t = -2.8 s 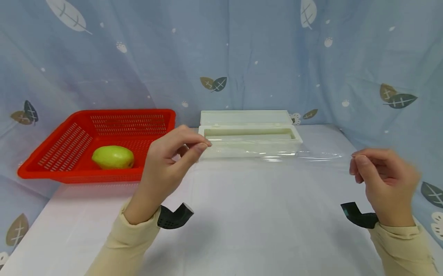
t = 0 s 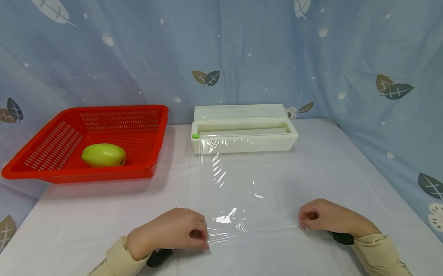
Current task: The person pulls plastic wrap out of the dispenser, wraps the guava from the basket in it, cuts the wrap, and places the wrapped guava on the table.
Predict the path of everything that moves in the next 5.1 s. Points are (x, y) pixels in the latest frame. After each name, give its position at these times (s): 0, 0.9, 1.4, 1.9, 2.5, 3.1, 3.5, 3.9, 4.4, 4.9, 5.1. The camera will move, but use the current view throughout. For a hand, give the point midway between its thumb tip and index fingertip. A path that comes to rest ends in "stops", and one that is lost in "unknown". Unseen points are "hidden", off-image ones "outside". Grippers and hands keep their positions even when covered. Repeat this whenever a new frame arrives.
left hand: (204, 249) (205, 242) (203, 242) (203, 239) (203, 239) (199, 231) (202, 219) (208, 197) (190, 162) (148, 143) (139, 140)

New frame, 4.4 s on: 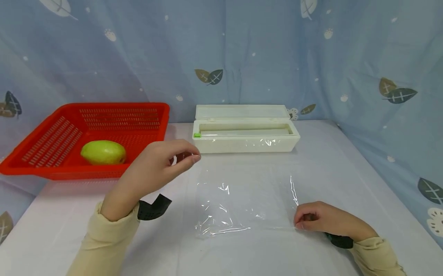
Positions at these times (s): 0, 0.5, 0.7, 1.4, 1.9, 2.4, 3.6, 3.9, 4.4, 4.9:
green guava: (103, 153) (103, 153) (103, 153) (103, 153) (103, 153) (106, 152) (116, 153) (118, 152) (126, 152) (134, 151)
left hand: (195, 163) (152, 143) (142, 139) (107, 133) (106, 137) (108, 141) (118, 145) (121, 146) (123, 147) (132, 145)

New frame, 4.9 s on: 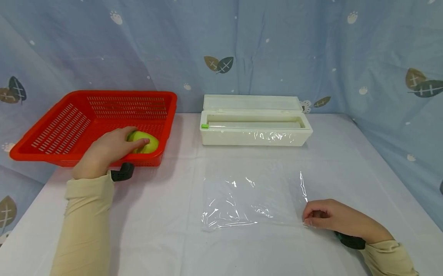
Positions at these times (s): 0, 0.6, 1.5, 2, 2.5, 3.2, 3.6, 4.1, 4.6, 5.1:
green guava: (140, 143) (140, 143) (141, 140) (144, 138) (145, 138) (145, 136) (143, 131) (143, 124) (142, 120) (154, 120)
left hand: (138, 136) (133, 139) (137, 134) (144, 136) (145, 135) (145, 133) (141, 123) (141, 115) (140, 111) (149, 108)

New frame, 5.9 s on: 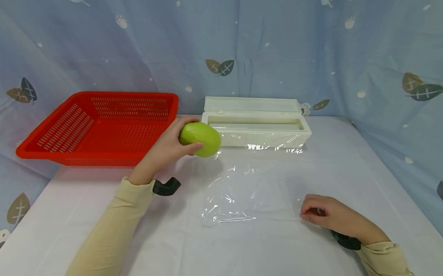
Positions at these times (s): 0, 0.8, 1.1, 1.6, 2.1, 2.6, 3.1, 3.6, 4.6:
clear plastic wrap sheet: (253, 184) (255, 184) (256, 184) (256, 186) (256, 186) (256, 184) (257, 182) (256, 179) (256, 173)
green guava: (200, 140) (246, 156) (262, 159) (262, 170) stops
left hand: (198, 133) (244, 148) (261, 153) (260, 163) (263, 166) (266, 169) stops
right hand: (305, 220) (305, 222) (305, 222) (305, 222) (305, 221) (306, 211) (307, 205) (307, 194) (283, 154)

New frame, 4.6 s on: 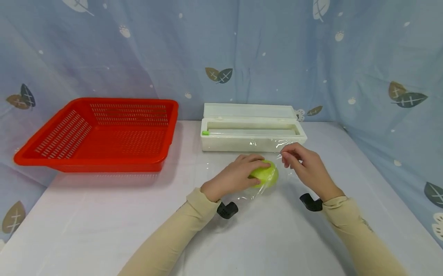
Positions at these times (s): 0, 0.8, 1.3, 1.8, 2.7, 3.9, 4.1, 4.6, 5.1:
left hand: (265, 176) (261, 167) (262, 171) (261, 169) (259, 166) (259, 170) stops
right hand: (281, 157) (262, 150) (263, 147) (265, 156) (258, 152) stops

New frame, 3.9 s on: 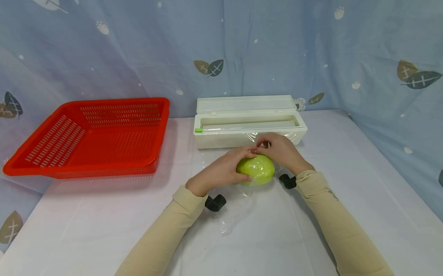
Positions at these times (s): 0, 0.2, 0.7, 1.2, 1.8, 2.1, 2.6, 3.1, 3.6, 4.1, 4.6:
green guava: (255, 169) (255, 169) (254, 169) (254, 168) (254, 168) (253, 168) (250, 165) (248, 166) (245, 165) (247, 161) (247, 161)
left hand: (254, 168) (254, 169) (253, 168) (251, 167) (251, 167) (251, 166) (249, 162) (247, 162) (244, 161) (242, 191) (240, 184)
right hand: (254, 149) (253, 149) (253, 149) (252, 151) (250, 149) (251, 151) (249, 164) (245, 163) (244, 161) (246, 155) (246, 154)

